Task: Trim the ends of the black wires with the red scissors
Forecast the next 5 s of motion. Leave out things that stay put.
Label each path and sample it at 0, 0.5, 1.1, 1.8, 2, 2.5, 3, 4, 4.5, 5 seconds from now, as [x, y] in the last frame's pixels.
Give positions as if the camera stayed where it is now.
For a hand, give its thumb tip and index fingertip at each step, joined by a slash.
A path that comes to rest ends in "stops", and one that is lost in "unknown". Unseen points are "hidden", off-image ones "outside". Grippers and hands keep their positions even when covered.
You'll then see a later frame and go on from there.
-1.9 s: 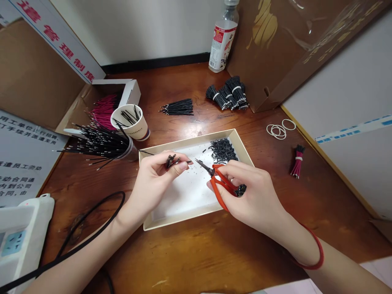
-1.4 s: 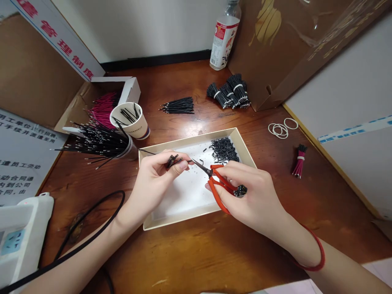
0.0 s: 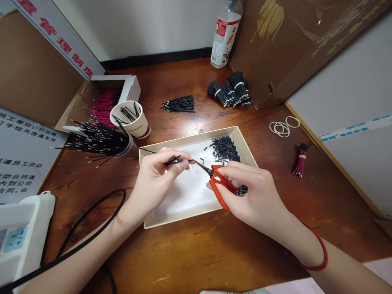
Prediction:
red scissors: [216, 178] [216, 178] [219, 162] [215, 173] [213, 175] stops
left hand: [189, 160]/[194, 165] [189, 160]/[194, 167] [195, 164]/[197, 171] [189, 159]/[190, 157] [190, 159]/[191, 157] [189, 160]/[191, 159] stops
right hand: [215, 180]/[227, 193] [214, 180]/[223, 192] [197, 168]/[205, 161] [213, 176]/[217, 183] [213, 177]/[214, 184] [213, 178]/[214, 186] [216, 178]/[221, 191] [213, 179]/[222, 191] [210, 178]/[215, 185] [212, 177]/[219, 189]

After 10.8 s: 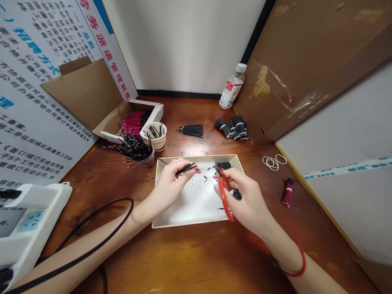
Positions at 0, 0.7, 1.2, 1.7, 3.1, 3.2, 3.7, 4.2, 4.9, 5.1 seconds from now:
red scissors: [223, 191] [215, 187] stops
right hand: [215, 179]/[218, 183] [211, 189]/[213, 193] [213, 188]/[215, 195] [211, 190]/[215, 195] [211, 190]/[217, 199] [212, 190]/[217, 200] [211, 189]/[219, 199] [210, 191]/[214, 200] [211, 190]/[217, 197] [211, 190]/[218, 198]

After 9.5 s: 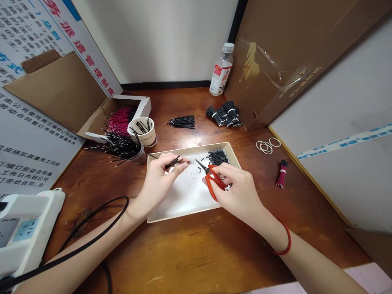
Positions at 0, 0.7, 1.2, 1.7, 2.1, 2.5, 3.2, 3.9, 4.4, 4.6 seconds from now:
red scissors: [211, 175] [205, 171] [204, 157] [218, 167] [216, 168] [216, 167] [233, 147] [190, 122] [203, 148] [205, 157]
small bunch of black wires: [173, 163] [167, 158] [173, 164] [175, 166] [175, 166] [174, 165] [176, 160] [180, 154] [177, 156] [172, 160]
single black wire: hidden hidden [189, 165] [192, 167] [192, 168] [192, 168] [184, 143] [178, 127] hidden hidden
left hand: [187, 163]/[189, 164] [183, 157]/[183, 155] [193, 167]/[190, 169] [194, 168]/[190, 175] [195, 170]/[191, 174] [195, 170]/[189, 174] [192, 163]/[191, 161] [183, 158]/[189, 162] [182, 158]/[187, 163] [186, 158]/[188, 159]
right hand: [207, 178]/[210, 182] [208, 170]/[216, 178] [186, 169]/[195, 161] [203, 170]/[205, 167] [204, 171]/[205, 167] [205, 168]/[206, 166] [207, 151]/[218, 149] [182, 125]/[187, 124] [183, 158]/[196, 150] [184, 165]/[198, 158]

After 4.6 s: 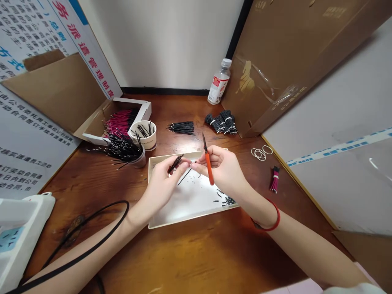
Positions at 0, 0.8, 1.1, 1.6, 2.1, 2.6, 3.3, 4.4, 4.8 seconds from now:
red scissors: [208, 162] [209, 185] [212, 183] [217, 174] [209, 172] [211, 192] [208, 193] stops
small bunch of black wires: [175, 164] [171, 168] [169, 168] [175, 171] [183, 180] [184, 180] [184, 180] [169, 172] [172, 168]
single black wire: [184, 176] [189, 167] [191, 167] [196, 172] hidden hidden hidden [192, 179] [194, 169]
left hand: [189, 163]/[191, 163] [191, 168]/[190, 166] [193, 170]/[192, 169] [197, 175]/[195, 175] [186, 184]/[190, 186] [185, 184]/[186, 189] [184, 183]/[184, 188] [194, 174]/[192, 170] [195, 171]/[194, 173]
right hand: [188, 170]/[201, 163] [208, 186]/[207, 189] [208, 184]/[210, 191] [204, 180]/[207, 174] [200, 179]/[210, 181] [211, 194]/[226, 197] [211, 195]/[223, 199] [197, 179]/[203, 181] [193, 173]/[193, 172]

